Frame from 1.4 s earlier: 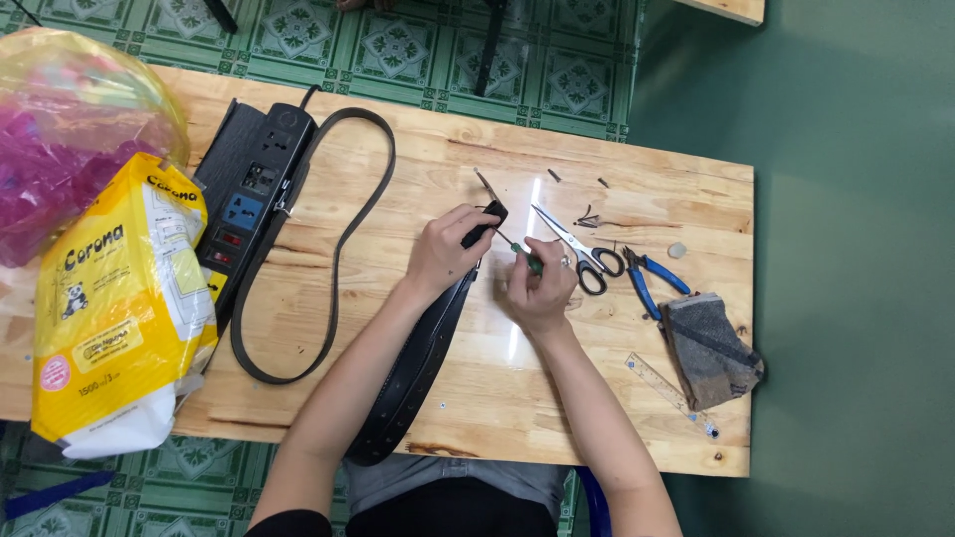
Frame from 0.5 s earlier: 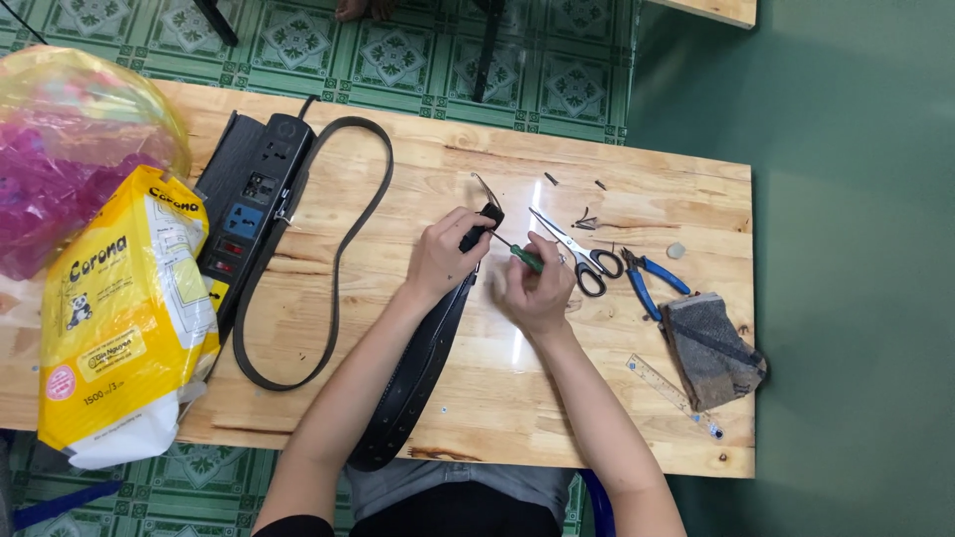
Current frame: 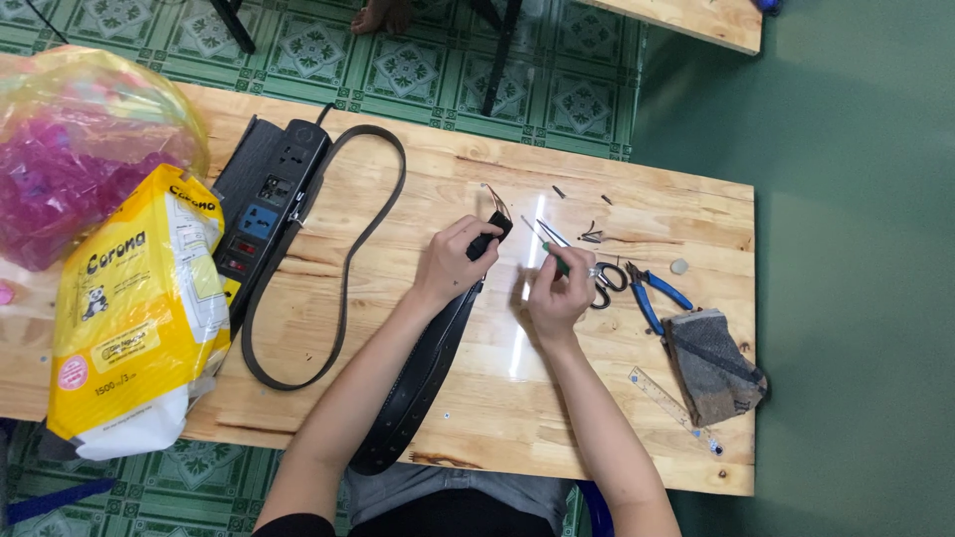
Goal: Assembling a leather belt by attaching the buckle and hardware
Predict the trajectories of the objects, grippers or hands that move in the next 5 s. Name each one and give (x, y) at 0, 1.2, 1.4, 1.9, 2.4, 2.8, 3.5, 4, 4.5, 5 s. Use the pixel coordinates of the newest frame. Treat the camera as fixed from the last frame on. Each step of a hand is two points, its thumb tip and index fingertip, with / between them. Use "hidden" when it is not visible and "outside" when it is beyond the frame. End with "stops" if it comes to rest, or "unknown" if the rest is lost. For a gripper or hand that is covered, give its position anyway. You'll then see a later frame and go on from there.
black leather belt with holes: (421, 373) (422, 373) (422, 373) (425, 375) (426, 377) (429, 377) (428, 378) (428, 376) (430, 369) (438, 361)
metal buckle with black leather tab: (498, 215) (503, 220) (506, 220) (513, 234) stops
green-handled screwdriver: (549, 249) (525, 263) (525, 266) hidden hidden hidden (513, 276) stops
left hand: (498, 240)/(501, 234) (500, 242)/(501, 238) (501, 244)/(503, 239) (505, 256)/(513, 250) (505, 259)/(520, 250) (506, 263)/(522, 251) (513, 263)/(521, 255) stops
right hand: (552, 253)/(550, 246) (514, 262)/(515, 255) (514, 262)/(511, 251) (510, 255)/(512, 254) (512, 255)/(517, 256) (513, 259)/(521, 258) (519, 261)/(522, 258) (517, 252)/(515, 248) (527, 255)/(527, 251) (611, 243)/(611, 240)

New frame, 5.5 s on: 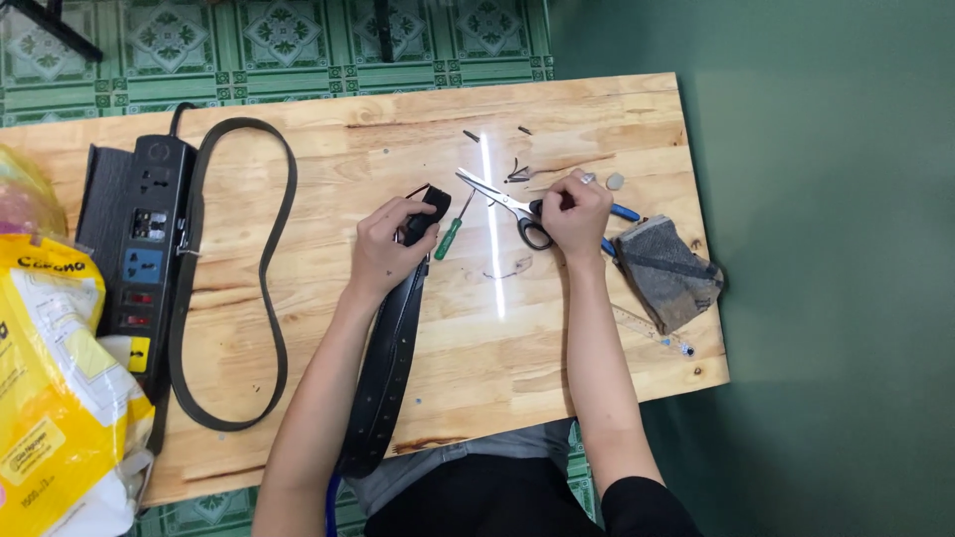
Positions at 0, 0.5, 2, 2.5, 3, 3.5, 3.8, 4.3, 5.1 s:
metal buckle with black leather tab: (433, 198) (432, 199) (443, 222) (444, 221) (445, 212) (456, 200) (462, 190) (454, 198) (436, 222)
left hand: (434, 224)/(435, 212) (434, 225)/(435, 213) (436, 238)/(435, 231) (437, 241)/(436, 241) (439, 245)/(438, 239) (440, 243)/(437, 228) (434, 238)/(432, 216) (427, 230)/(430, 226) (428, 230)/(426, 226)
right hand: (557, 190)/(549, 199) (605, 184)/(584, 189) (448, 217)/(449, 227) (447, 217)/(448, 224) (447, 230)/(447, 212) (458, 218)/(460, 196) (462, 211)/(468, 189) (457, 214)/(466, 192) (445, 235)/(436, 228)

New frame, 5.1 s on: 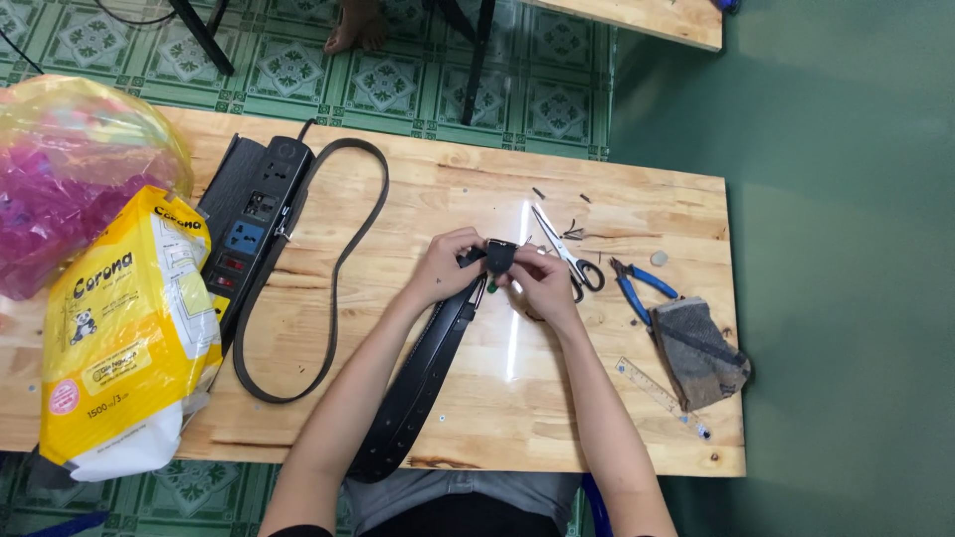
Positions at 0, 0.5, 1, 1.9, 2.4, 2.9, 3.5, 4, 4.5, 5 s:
black leather belt with holes: (421, 373) (425, 368) (435, 356) (434, 355) (427, 359) (428, 364) (432, 366) (406, 328) (418, 320) (428, 332)
metal buckle with black leather tab: (500, 254) (501, 252) (503, 242) (504, 239) (506, 251) (507, 242) (515, 234) (526, 227) (524, 228) (519, 221)
left hand: (492, 259)/(490, 255) (494, 259)/(489, 253) (494, 255)/(493, 249) (498, 253)/(494, 249) (495, 254)/(494, 250) (493, 263)/(493, 242) (488, 259)/(487, 218) (457, 185)/(449, 149) (472, 155)/(465, 131) (476, 214)/(470, 186)
right hand: (505, 267)/(499, 258) (505, 259)/(505, 251) (594, 253)/(593, 246) (604, 255)/(596, 255) (507, 263)/(506, 232) (511, 245)/(514, 229) (527, 242)/(526, 224) (537, 236)/(539, 219) (535, 234)/(535, 217) (533, 228)/(533, 206)

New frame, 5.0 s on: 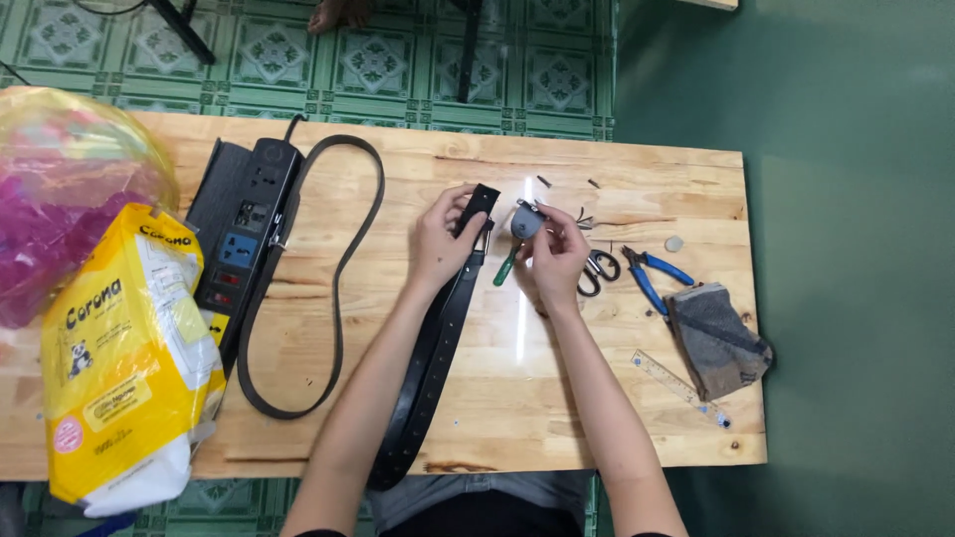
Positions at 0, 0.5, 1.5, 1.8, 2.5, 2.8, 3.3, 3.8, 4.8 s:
metal buckle with black leather tab: (525, 221) (532, 198) (533, 188) (518, 203) (507, 213) (507, 215) (507, 214) (496, 213) (499, 211)
left hand: (479, 216)/(471, 187) (480, 213)/(477, 185) (489, 224)/(492, 203) (497, 229)/(495, 206) (499, 235)/(499, 208) (499, 236)/(499, 210) (494, 236)/(497, 217) (489, 233)/(494, 212) (496, 241)/(497, 212)
right hand: (540, 227)/(540, 205) (541, 203)/(544, 193) (545, 196)/(550, 185) (532, 207)/(534, 196) (522, 212)/(523, 203) (522, 212)/(522, 203) (519, 214)/(517, 203) (507, 217)/(511, 200) (508, 216)/(514, 200)

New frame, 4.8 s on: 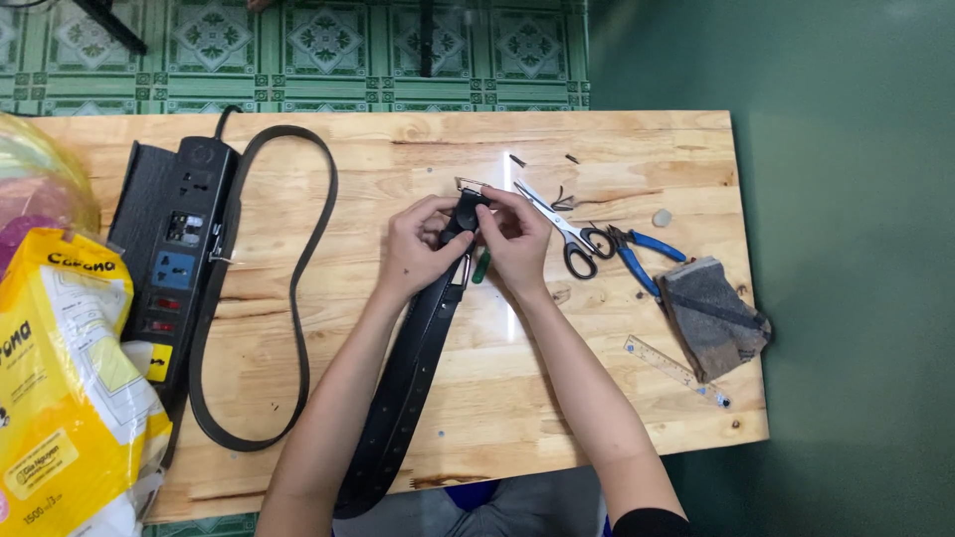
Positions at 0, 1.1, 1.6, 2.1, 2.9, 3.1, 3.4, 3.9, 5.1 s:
black leather belt with holes: (409, 365) (405, 369) (403, 371) (390, 378) (398, 373) stops
left hand: (468, 236)/(466, 204) (468, 230)/(464, 203) (464, 229)/(458, 195) (471, 235)/(469, 212) (473, 234)/(466, 222) (472, 232)/(466, 221) (472, 236)/(468, 223) (462, 226)/(459, 189) (467, 223)/(463, 192)
right hand: (479, 206)/(484, 189) (607, 251)/(603, 249) (606, 249)/(609, 244) (490, 221)/(488, 215) (480, 226)/(474, 224) (474, 229)/(471, 221) (468, 228)/(467, 225) (491, 213)/(490, 205) (479, 217)/(492, 212)

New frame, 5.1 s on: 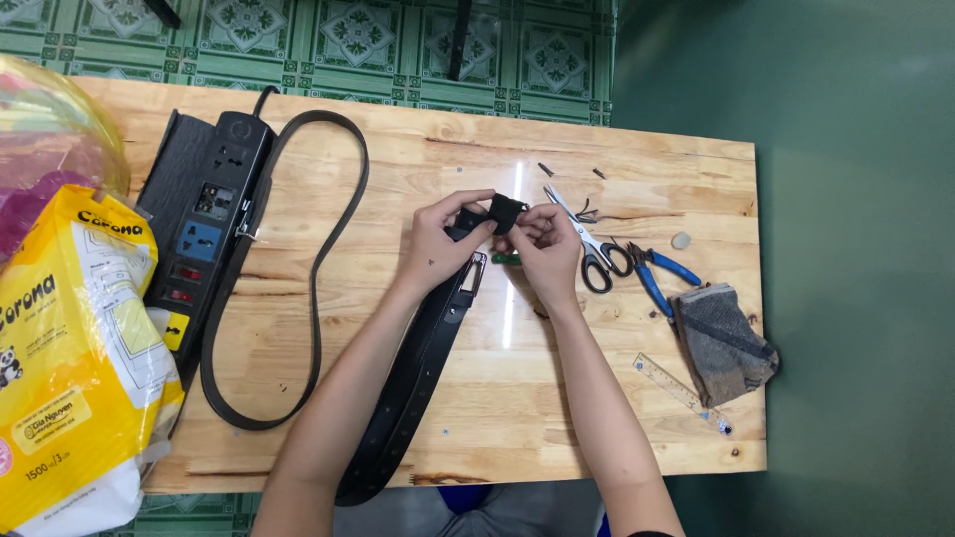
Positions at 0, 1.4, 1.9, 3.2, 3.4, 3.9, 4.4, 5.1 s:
metal buckle with black leather tab: (506, 212) (509, 208) (502, 212) (527, 195) (528, 193) (524, 194) (517, 198) (516, 200)
left hand: (495, 226)/(496, 195) (457, 227)/(459, 176) (471, 243)/(476, 191) (501, 217)/(479, 188) (513, 223)/(497, 206) (511, 233)/(496, 205) (506, 222)/(499, 207) (504, 224)/(495, 201)
right hand: (507, 221)/(521, 217) (508, 224)/(517, 216) (505, 226)/(506, 212) (531, 214)/(539, 196) (543, 214)/(548, 195) (534, 220)/(538, 199) (529, 220)/(528, 201) (528, 224)/(530, 203)

